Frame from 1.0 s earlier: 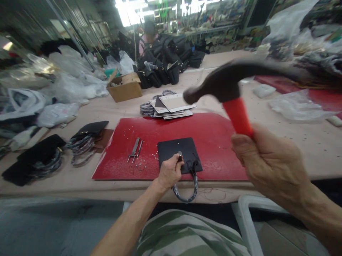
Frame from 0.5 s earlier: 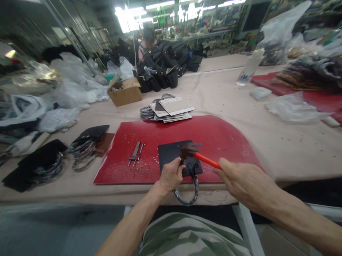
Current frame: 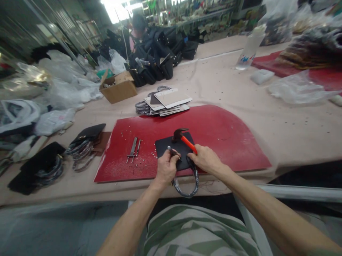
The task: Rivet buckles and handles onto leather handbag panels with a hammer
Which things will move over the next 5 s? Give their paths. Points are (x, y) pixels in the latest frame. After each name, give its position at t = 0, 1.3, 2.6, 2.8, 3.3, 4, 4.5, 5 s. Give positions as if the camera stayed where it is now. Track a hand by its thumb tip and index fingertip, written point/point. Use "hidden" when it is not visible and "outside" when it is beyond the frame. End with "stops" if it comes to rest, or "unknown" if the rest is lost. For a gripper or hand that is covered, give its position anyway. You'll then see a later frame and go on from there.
flat metal chisel punch: (173, 151) (165, 156) (162, 161) (165, 163) (167, 162) (165, 163) (166, 163) (170, 160)
left hand: (173, 151)/(173, 151) (170, 156)/(171, 154) (171, 160)/(169, 156) (173, 162)/(170, 158) (174, 161)/(174, 158) (173, 162)/(173, 159) (174, 161)/(174, 159) (175, 160)/(176, 158)

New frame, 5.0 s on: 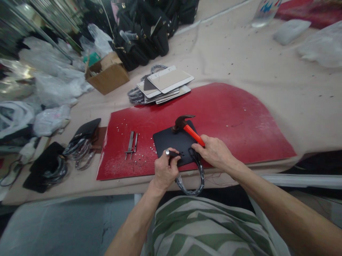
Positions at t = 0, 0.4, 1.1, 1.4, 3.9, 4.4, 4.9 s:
claw hammer with orange handle: (199, 139) (205, 134) (226, 138) (208, 140) hidden hidden hidden
black leather panel with handle: (176, 144) (176, 144) (176, 144) (176, 144) (45, 161) (51, 156) (51, 156)
black leather panel with handle and metal clasp: (87, 129) (87, 129) (87, 129) (87, 129) (87, 129) (84, 128) (137, 121)
flat metal chisel punch: (172, 154) (175, 153) (177, 150) (176, 151) (149, 140) stops
left hand: (176, 155)/(177, 153) (177, 157)/(179, 154) (178, 155)/(180, 152) (178, 156)/(180, 153) (47, 166)/(49, 161) (69, 142)/(74, 143) (113, 154)/(121, 155)
right hand: (195, 144)/(200, 146) (205, 141)/(214, 149) (218, 155)/(227, 165) (207, 150)/(217, 157) unknown

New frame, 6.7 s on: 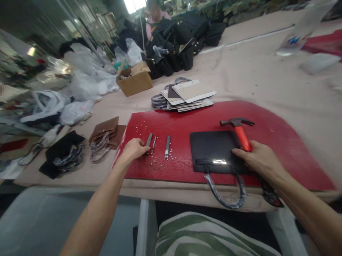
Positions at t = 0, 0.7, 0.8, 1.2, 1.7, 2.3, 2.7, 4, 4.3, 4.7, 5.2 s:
claw hammer with orange handle: (245, 143) (247, 146) (247, 146) (247, 147) (247, 148) (247, 148) (247, 148) hidden (278, 156) (259, 154) (251, 157)
two-pronged metal punch: (148, 144) (153, 145) (164, 148) (185, 160) (189, 165) (189, 166) (192, 161) (201, 153) (200, 154) (201, 165) (185, 150)
left hand: (150, 148)/(144, 149) (162, 147)/(160, 145) (174, 151)/(172, 148) (194, 162)/(194, 157) (196, 165)/(198, 161) (196, 164)/(198, 161) (199, 162)/(202, 159) (200, 162)/(205, 159) (200, 161)/(205, 158) (202, 164)/(206, 162) (195, 156)/(196, 153)
right hand: (235, 148)/(243, 152) (236, 150)/(244, 153) (236, 150)/(244, 153) (236, 150)/(245, 153) (236, 150)/(244, 153) (236, 150)/(245, 153) (236, 151)/(245, 153) outside/(331, 181) (278, 168)/(290, 180) (250, 162)/(257, 163) (248, 164)/(248, 164)

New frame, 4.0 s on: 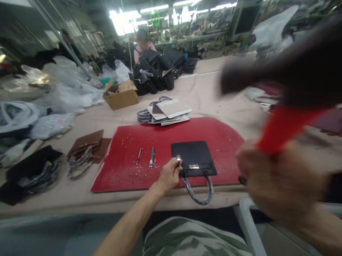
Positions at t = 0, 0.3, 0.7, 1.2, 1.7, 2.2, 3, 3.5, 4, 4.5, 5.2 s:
claw hammer with orange handle: (279, 135) (225, 158) (221, 158) (215, 161) (216, 161) (219, 158) stops
black leather panel with handle and metal clasp: (193, 158) (193, 158) (191, 160) (189, 161) (187, 160) (184, 163) (184, 163) (184, 163) (184, 163) (184, 163) (182, 178)
two-pronged metal punch: (179, 160) (178, 161) (179, 171) (166, 158) (194, 158) (197, 160) (199, 160) (193, 162) (189, 165) (188, 166) (185, 172)
left hand: (178, 167)/(182, 165) (178, 167)/(182, 164) (179, 169)/(183, 167) (173, 163)/(174, 160) (201, 161)/(202, 159) (203, 163)/(205, 162) (205, 164)/(205, 162) (199, 166)/(200, 164) (196, 168)/(196, 165) (195, 169)/(196, 168) (194, 176)/(193, 175)
right hand: (232, 154)/(233, 166) (225, 165)/(232, 173) (215, 165)/(220, 165) (213, 167)/(214, 167) (213, 167)/(213, 167) (215, 164)/(214, 164) (216, 164)/(214, 164) (215, 165)/(215, 166) (214, 164)/(215, 165) (217, 164)/(221, 163) (202, 187)/(198, 184)

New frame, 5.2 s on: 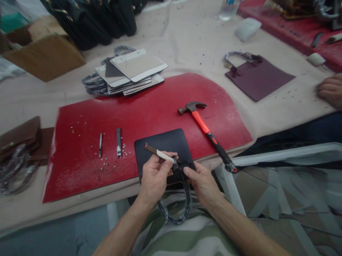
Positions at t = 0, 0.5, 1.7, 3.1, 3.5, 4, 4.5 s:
black leather panel with handle and metal clasp: (164, 153) (164, 158) (160, 155) (161, 141) (160, 140) (161, 140) (156, 142)
two-pronged metal punch: (161, 154) (155, 150) (155, 151) (153, 134) (151, 135) (154, 134) (162, 134)
left hand: (172, 157)/(173, 154) (165, 153)/(168, 151) (166, 155)/(168, 152) (164, 136)/(163, 135) (162, 137)/(162, 135) (164, 136)/(165, 135) (169, 139)/(172, 136)
right hand: (184, 167)/(180, 161) (184, 171)/(177, 160) (179, 167)/(175, 163) (179, 150)/(176, 148) (179, 149)/(177, 150) (178, 148)/(176, 148) (180, 153)/(176, 151)

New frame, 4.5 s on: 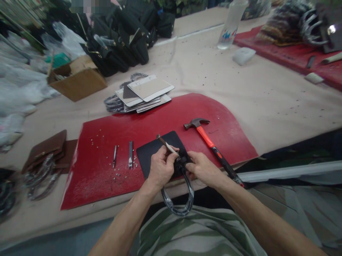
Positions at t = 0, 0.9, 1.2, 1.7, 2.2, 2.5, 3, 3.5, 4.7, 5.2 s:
claw hammer with orange handle: (207, 140) (209, 143) (207, 145) (232, 126) outside (227, 144) (205, 138) stops
two-pronged metal punch: (169, 148) (177, 154) (179, 155) (182, 153) (184, 152) (184, 153) (182, 154) (97, 147) (101, 160) (101, 160)
left hand: (176, 153)/(178, 150) (182, 162)/(184, 156) (183, 162)/(185, 157) (183, 162)/(186, 159) (183, 162)/(186, 160) (184, 163)/(186, 161) (183, 161)/(185, 159) (105, 151)/(104, 156) (161, 176)/(163, 176) (148, 189)/(160, 188)
right hand: (186, 167)/(182, 164) (213, 154)/(216, 151) (212, 156)/(214, 153) (233, 140)/(230, 153) (307, 188)/(294, 200) (232, 156)/(242, 166) (188, 166)/(186, 159) (186, 166)/(181, 158) (187, 163)/(180, 167) (186, 168)/(185, 171)

